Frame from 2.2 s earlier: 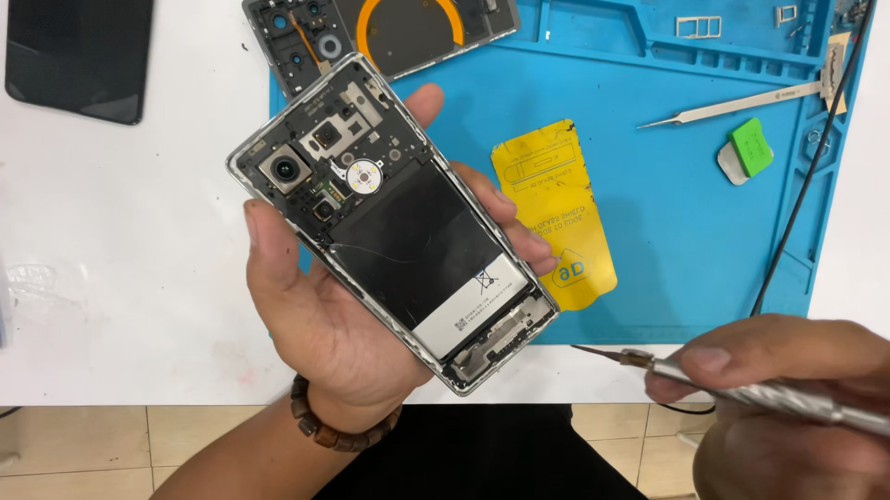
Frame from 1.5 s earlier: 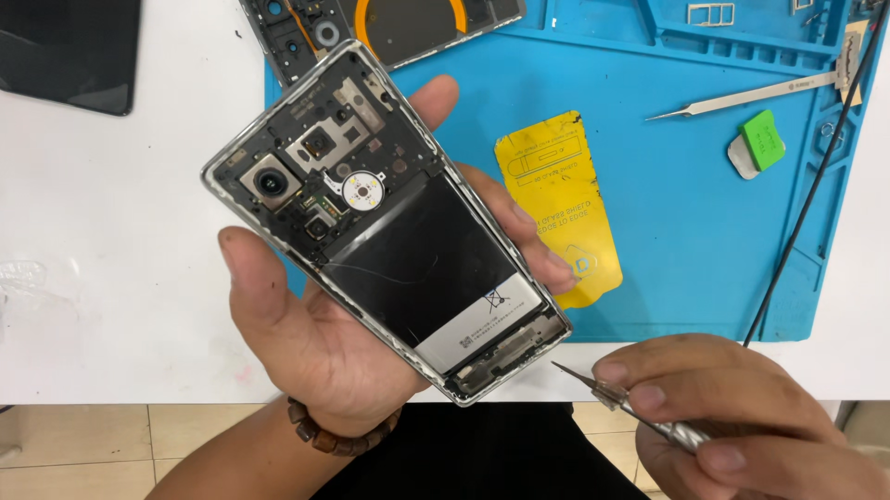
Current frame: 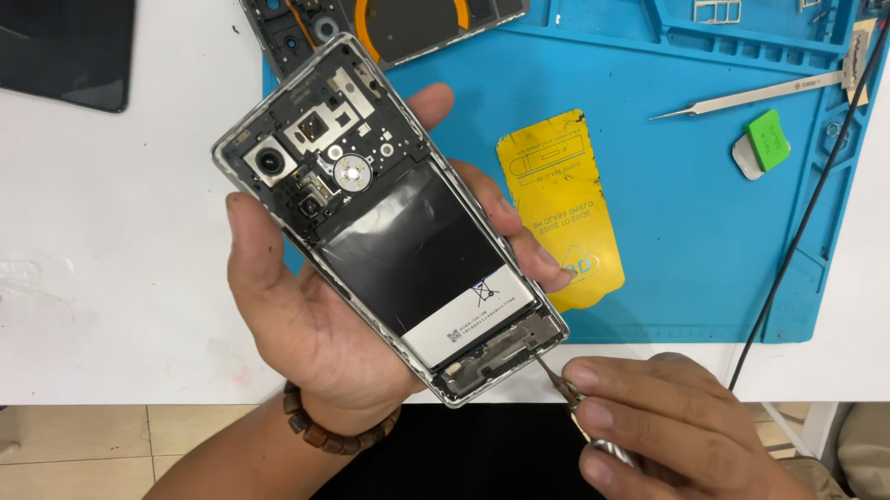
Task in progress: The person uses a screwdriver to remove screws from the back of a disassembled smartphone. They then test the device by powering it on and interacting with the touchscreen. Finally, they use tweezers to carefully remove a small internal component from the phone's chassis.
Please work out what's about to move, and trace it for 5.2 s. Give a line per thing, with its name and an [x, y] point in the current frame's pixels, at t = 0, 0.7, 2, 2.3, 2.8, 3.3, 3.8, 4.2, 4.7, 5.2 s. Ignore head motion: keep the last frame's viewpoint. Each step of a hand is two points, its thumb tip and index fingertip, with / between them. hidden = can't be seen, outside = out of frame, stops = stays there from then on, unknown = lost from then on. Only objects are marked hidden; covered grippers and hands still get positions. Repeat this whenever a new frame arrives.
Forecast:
smartphone with open back: [389, 219] [420, 230] [417, 238] [416, 240] [424, 238] [422, 239] [423, 236] [423, 234] [425, 233] [438, 218]
silver precision screwdriver: [612, 449] [591, 432] [581, 428] [570, 430] [656, 467] [737, 485] [644, 432] [736, 413] [771, 355] [727, 264]
small black speaker module: [498, 356] [498, 356] [494, 348] [483, 360] [505, 366] [489, 370] [501, 375] [609, 348] [658, 276] [615, 185]
left hand: [236, 221]/[450, 107] [283, 169]/[462, 111] [326, 188]/[482, 131] [327, 185]/[483, 133] [331, 183]/[485, 127] [334, 189]/[484, 132] [334, 186]/[484, 126] [337, 187]/[486, 126] [337, 187]/[490, 123] [375, 216]/[428, 113]
right hand: [587, 478]/[589, 417] [560, 436]/[549, 450] [555, 438]/[520, 416] [541, 431]/[517, 419] [561, 439]/[561, 435] [676, 438]/[637, 444] [558, 331]/[533, 327] [630, 314]/[604, 272] [636, 292]/[634, 253] [608, 209]/[633, 222]

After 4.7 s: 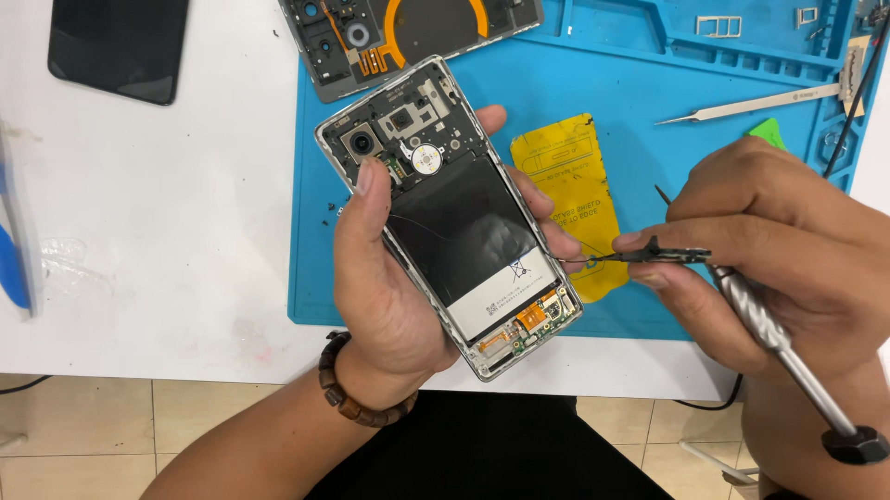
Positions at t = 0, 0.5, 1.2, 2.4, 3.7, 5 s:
smartphone with open back: [448, 218] [459, 205] [508, 261] [511, 273] [515, 279] [646, 104]
silver precision screwdriver: [762, 325] [715, 252] [686, 234] [736, 225] [658, 132] [658, 132]
small black speaker module: [661, 254] [630, 178] [644, 155] [574, 170] stops
left hand: [372, 173]/[509, 121] [406, 198]/[452, 112] [494, 325]/[366, 193] [468, 326]/[394, 229] [488, 347]/[452, 238] [569, 44]/outside
right hand: [640, 277]/[639, 242] [615, 204]/[638, 217] [619, 183]/[631, 191] [651, 171]/[657, 163] [528, 349]/[487, 231] [750, 116]/[599, 86]

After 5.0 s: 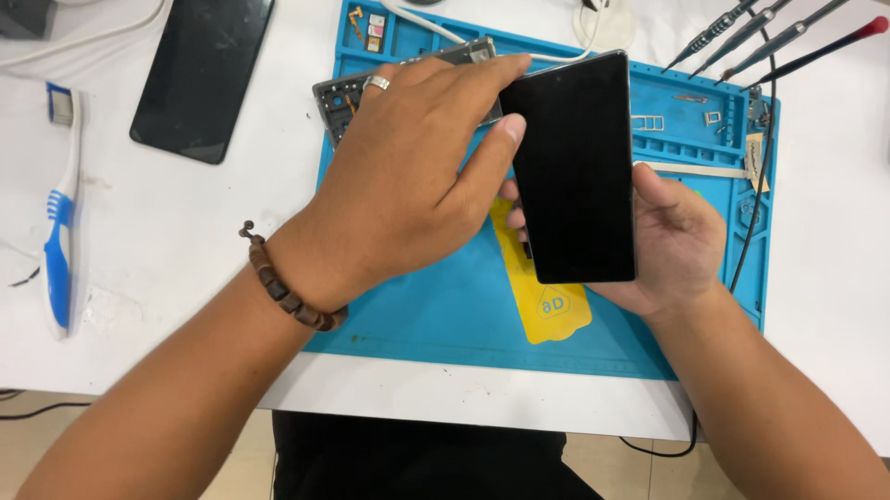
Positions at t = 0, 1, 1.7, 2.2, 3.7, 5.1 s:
smartphone with open back: [573, 169] [565, 184] [566, 184] [564, 186] [565, 192] [559, 201]
left hand: [515, 130]/[529, 72] [522, 191]/[524, 86] [531, 199]/[532, 85] [530, 206]/[529, 76] [542, 213]/[539, 79] [555, 206]/[537, 107]
right hand: [642, 179]/[543, 157] [617, 189]/[553, 193] [616, 191]/[562, 195] [616, 192]/[561, 192] [614, 196]/[549, 195] [622, 204]/[552, 209]

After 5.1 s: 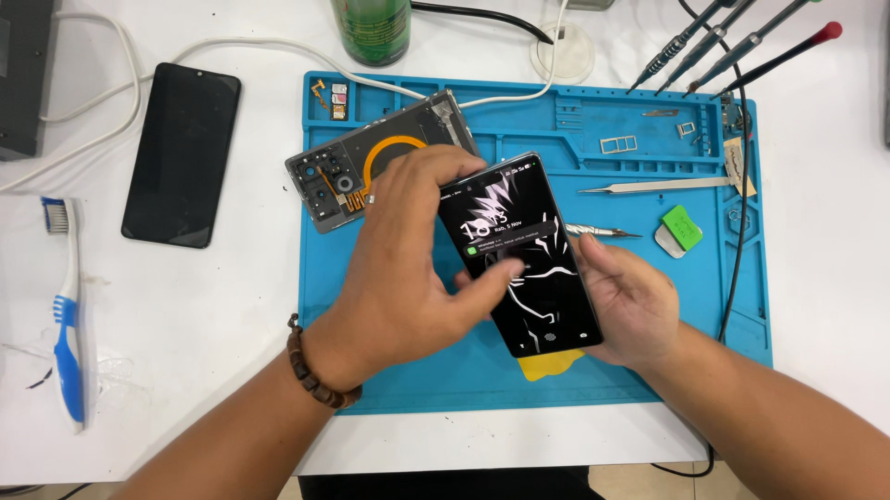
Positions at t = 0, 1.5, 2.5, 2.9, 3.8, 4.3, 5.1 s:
left hand: [515, 269]/[482, 179] [497, 269]/[494, 166] [493, 209]/[484, 181] [476, 210]/[482, 171] [469, 242]/[487, 190] [503, 268]/[510, 201] [485, 265]/[494, 181]
right hand: [592, 244]/[523, 257] [587, 236]/[508, 240] [575, 243]/[493, 248] [575, 238]/[488, 252] [573, 235]/[484, 249] [575, 237]/[508, 251] [578, 235]/[501, 260]

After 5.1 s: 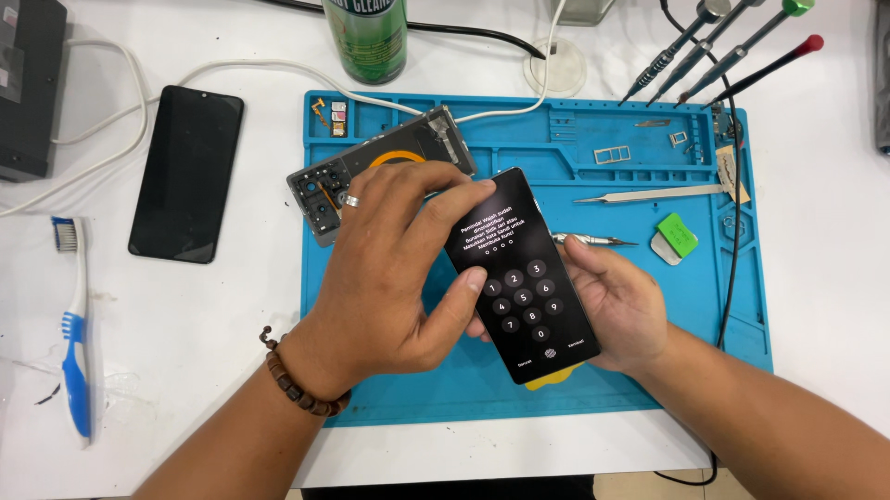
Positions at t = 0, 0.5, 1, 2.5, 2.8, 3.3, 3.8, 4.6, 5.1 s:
smartphone with open back: [524, 276] [528, 258] [523, 261] [537, 257] [538, 255] [529, 253] stops
left hand: [481, 277]/[488, 196] [592, 351]/[535, 197] [505, 280]/[477, 174] [521, 298]/[500, 182] [517, 294]/[498, 179] [427, 213]/[408, 139] [432, 214]/[430, 159] [437, 215]/[435, 165] [443, 222]/[443, 176]
right hand: [573, 245]/[499, 271] [569, 243]/[503, 241] [577, 242]/[505, 251] [580, 243]/[500, 255] [579, 242]/[505, 248] [582, 241]/[494, 239] stops

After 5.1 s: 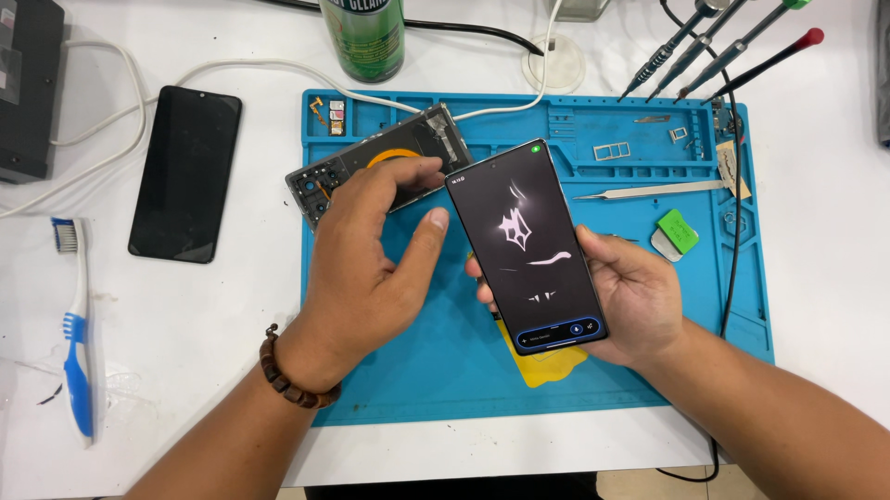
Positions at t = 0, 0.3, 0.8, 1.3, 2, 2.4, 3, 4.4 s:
left hand: [439, 220]/[440, 174] [444, 225]/[450, 182] [451, 234]/[452, 173] [453, 237]/[454, 172] [487, 259]/[464, 168] [495, 260]/[466, 169] [492, 268]/[467, 177] [493, 267]/[468, 177]
right hand: [579, 235]/[491, 230] [580, 235]/[496, 235] [581, 232]/[498, 229] [582, 232]/[501, 216] [588, 236]/[528, 228] [589, 240]/[520, 236] [596, 236]/[517, 233] [592, 231]/[501, 252]

